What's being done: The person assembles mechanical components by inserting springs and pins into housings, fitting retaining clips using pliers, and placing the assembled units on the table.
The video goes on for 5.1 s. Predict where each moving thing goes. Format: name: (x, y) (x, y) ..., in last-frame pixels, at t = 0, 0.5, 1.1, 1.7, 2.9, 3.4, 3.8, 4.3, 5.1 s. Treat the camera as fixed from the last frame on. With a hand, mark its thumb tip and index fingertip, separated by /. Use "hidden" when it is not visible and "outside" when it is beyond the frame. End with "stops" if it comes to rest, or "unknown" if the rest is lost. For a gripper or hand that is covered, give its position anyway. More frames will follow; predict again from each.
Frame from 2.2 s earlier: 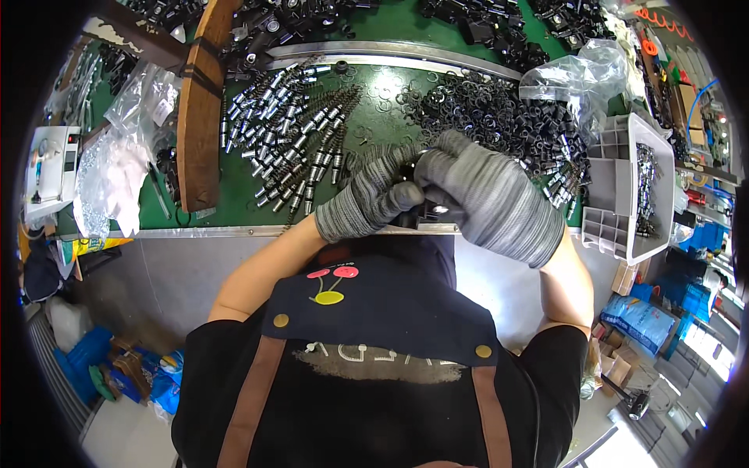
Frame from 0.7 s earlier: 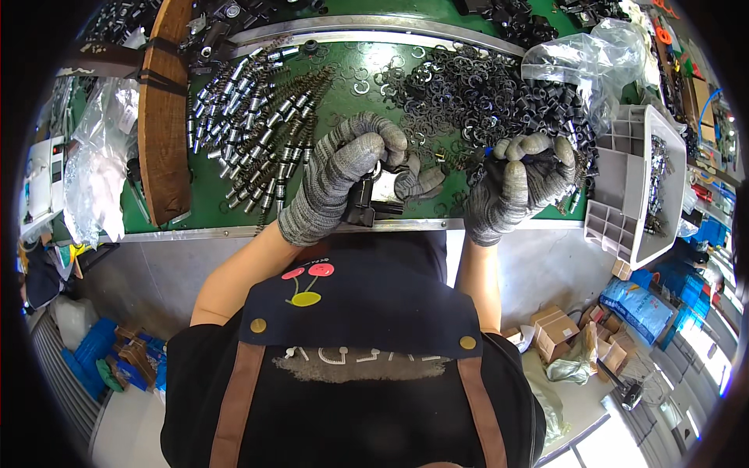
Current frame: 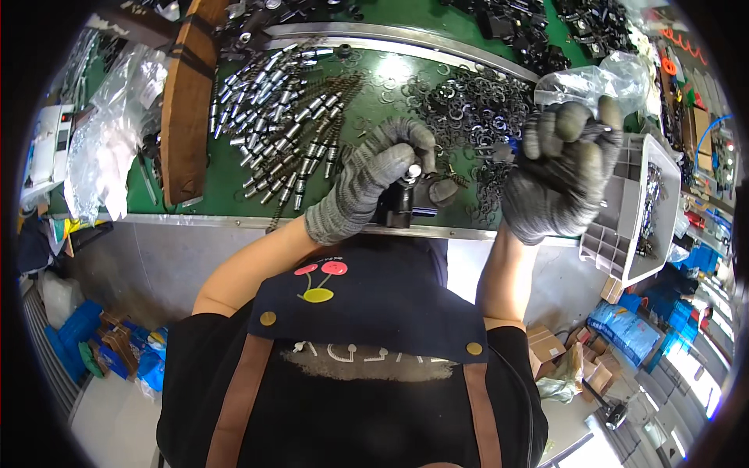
black lock housing: (400, 199) (408, 205) (397, 209) (398, 204) (399, 212) (399, 213) (402, 195) (401, 59) hidden
small black and blue screwdriver: (515, 146) (413, 172) (494, 196) (574, 208) (453, 187) (465, 205) (469, 212) hidden hidden
left hand: (407, 153)/(430, 142) (425, 165)/(437, 144) (403, 169)/(416, 133) (395, 164)/(425, 143) (404, 194)/(436, 146) (409, 189)/(419, 157) (419, 196)/(427, 165) outside/(394, 13) (472, 36)/(481, 1)
right hand: (602, 150)/(609, 105) (518, 186)/(517, 70) (416, 128)/(428, 95) (559, 169)/(566, 172) (493, 210)/(557, 119) (425, 223)/(487, 175) (424, 189)/(438, 152) (442, 171)/(437, 149) (486, 143)/(506, 117)

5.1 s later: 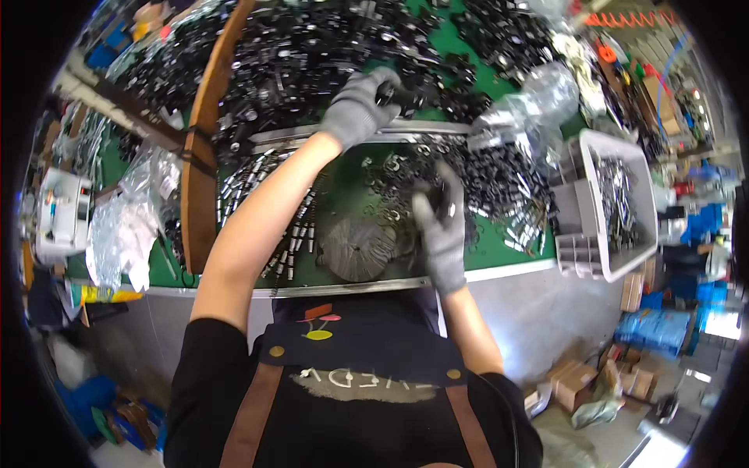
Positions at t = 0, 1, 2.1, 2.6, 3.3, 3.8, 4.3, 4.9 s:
black lock housing: (398, 96) (346, 209) (372, 253) (355, 260) (356, 251) (356, 253) (365, 256) (374, 265)
small black and blue screwdriver: hidden hidden (452, 232) (438, 249) (420, 268) (407, 270) (425, 251) (339, 237)
metal pin with spring: hidden hidden (410, 234) hidden hidden hidden (368, 233) (386, 246)
left hand: (396, 111)/(395, 79) (309, 171)/(365, 176) (359, 218)/(393, 213) (348, 226)/(388, 221) (348, 207)/(377, 209) (353, 208)/(378, 213) (367, 215)/(386, 213) (382, 237)/(390, 204)
right hand: (416, 196)/(430, 170) (513, 216)/(536, 215) (418, 233)/(427, 224) (417, 250)/(435, 148) (435, 284)/(477, 251) (413, 288)/(465, 266) (486, 275)/(496, 228) (370, 232)/(393, 160)

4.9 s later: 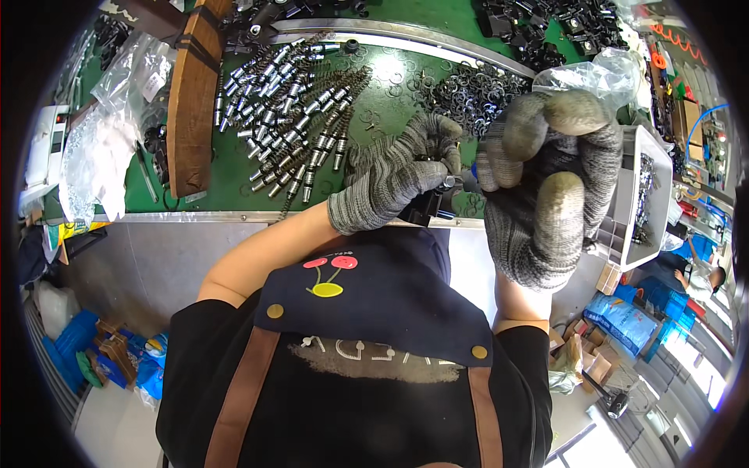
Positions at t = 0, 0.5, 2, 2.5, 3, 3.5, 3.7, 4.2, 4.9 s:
black lock housing: (431, 201) (427, 204) (421, 195) (429, 202) (434, 199) (442, 203) (446, 202) (440, 200) (425, 187)
small black and blue screwdriver: (473, 173) hidden (550, 133) (549, 121) (531, 188) (509, 185) (498, 184) (464, 181) hidden
metal pin with spring: (449, 183) hidden (422, 185) (431, 192) (436, 187) (445, 192) hidden hidden hidden
left hand: (450, 171)/(462, 134) (448, 175)/(459, 136) (392, 146)/(453, 148) (388, 155)/(460, 148) (415, 152)/(466, 145) (437, 153)/(473, 148) (446, 152)/(474, 149) (446, 161)/(469, 151) (437, 173)/(443, 128)
right hand: (577, 199)/(561, 98) (524, 167)/(534, 128) (534, 124)/(543, 119) (540, 111)/(549, 105) (586, 213)/(632, 130) (522, 327)/(587, 198) (503, 296)/(561, 177) (564, 229)/(571, 160) (503, 150)/(526, 121)

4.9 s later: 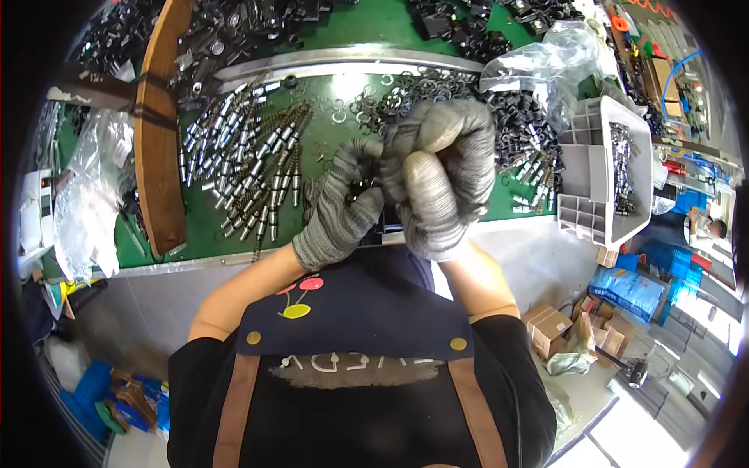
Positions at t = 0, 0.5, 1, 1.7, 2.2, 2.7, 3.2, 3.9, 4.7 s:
black lock housing: (374, 211) (388, 204) (364, 227) (367, 226) (370, 230) (364, 225) (370, 230) (370, 227) (384, 217)
small black and blue screwdriver: hidden hidden (513, 118) (423, 229) (426, 204) (406, 210) (374, 222) hidden hidden
small black cap: hidden hidden hidden hidden hidden (333, 103) (288, 100) stops
left hand: (386, 194)/(383, 150) (408, 212)/(411, 169) (346, 186)/(382, 158) (345, 184)/(383, 153) (375, 189)/(387, 146) (374, 205)/(384, 150) (379, 213)/(386, 159) (381, 214)/(383, 167) (396, 217)/(390, 175)
right hand: (407, 179)/(439, 136) (503, 295)/(486, 250) (517, 107)/(514, 95) (381, 216)/(382, 198) (374, 203)/(380, 182) (399, 223)/(444, 121) (397, 275)/(541, 180) (458, 201)/(495, 155) (401, 196)/(398, 163)

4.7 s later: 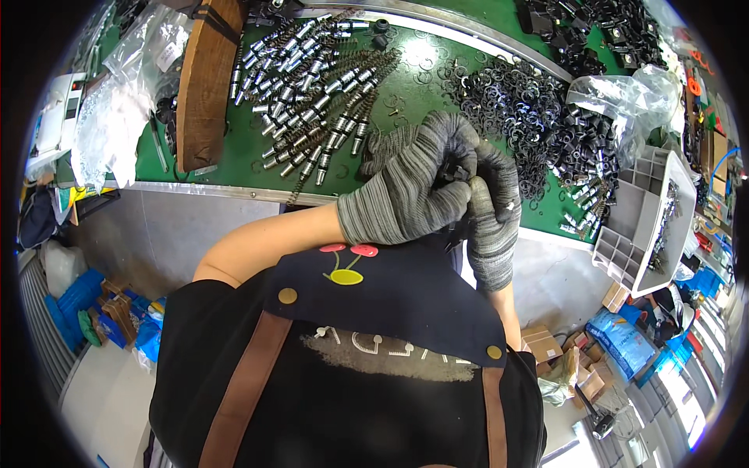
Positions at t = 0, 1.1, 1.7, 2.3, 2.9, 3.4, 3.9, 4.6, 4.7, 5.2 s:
black lock housing: (454, 193) (463, 211) outside hidden hidden hidden hidden hidden hidden hidden
black lock housing: hidden hidden hidden outside (378, 96) (441, 187) (425, 211) (436, 180) (428, 176) (429, 194)
small black and blue screwdriver: hidden hidden (492, 154) (491, 187) (524, 200) (562, 216) (574, 223) (584, 229) (581, 226) (553, 168)
left hand: (467, 197)/(473, 152) (484, 225)/(489, 180) unknown
right hand: (476, 178)/(481, 143) (512, 225)/(583, 208) (459, 155)/(475, 119) (477, 172)/(488, 151) (588, 192)/(598, 186) (512, 196)/(513, 185) (421, 212)/(443, 129) (605, 245)/(635, 214) (598, 244)/(629, 220) (572, 178)/(610, 149)

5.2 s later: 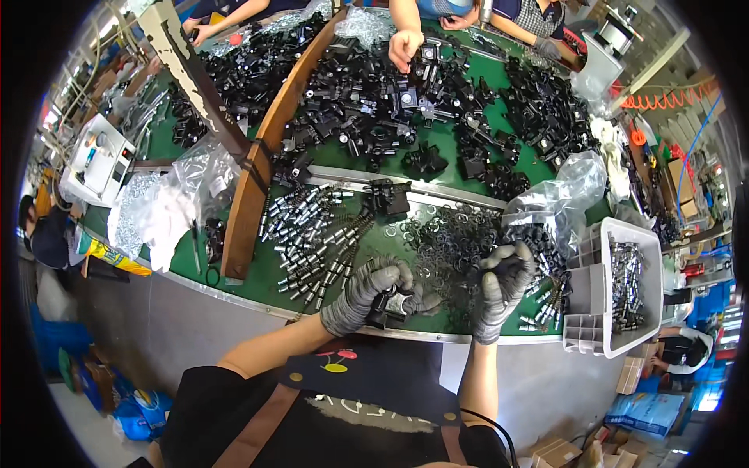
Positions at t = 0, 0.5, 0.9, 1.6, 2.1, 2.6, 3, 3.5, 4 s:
black lock housing: (390, 307) (389, 303) (392, 305) (389, 301) (394, 285) (397, 309) (399, 304) (400, 328) (395, 321)
black lock assembly with keys: (425, 160) (425, 160) (411, 163) (487, 205) (457, 248) (440, 260) (440, 263) (431, 276) (425, 269)
small black and blue screwdriver: (482, 276) (496, 294) hidden hidden (490, 286) (470, 293) (471, 305) (474, 323) (473, 317)
metal pin with spring: hidden hidden hidden (388, 284) (400, 259) (405, 278) (401, 277) hidden hidden
left hand: (395, 268)/(407, 278) (400, 269)/(411, 278) (401, 271)/(411, 280) (393, 264)/(408, 277) (410, 220)/(426, 218) (424, 247)/(461, 262) (416, 249)/(445, 257) (428, 301)/(442, 250) (431, 309)/(426, 229)
right hand: (494, 278)/(528, 246) (516, 284)/(545, 259) (432, 159)/(436, 152) (503, 214)/(502, 193) (500, 243)/(490, 232) (474, 246)/(456, 246) (464, 267)/(462, 269) (435, 297)/(474, 287) (432, 301)/(469, 281)

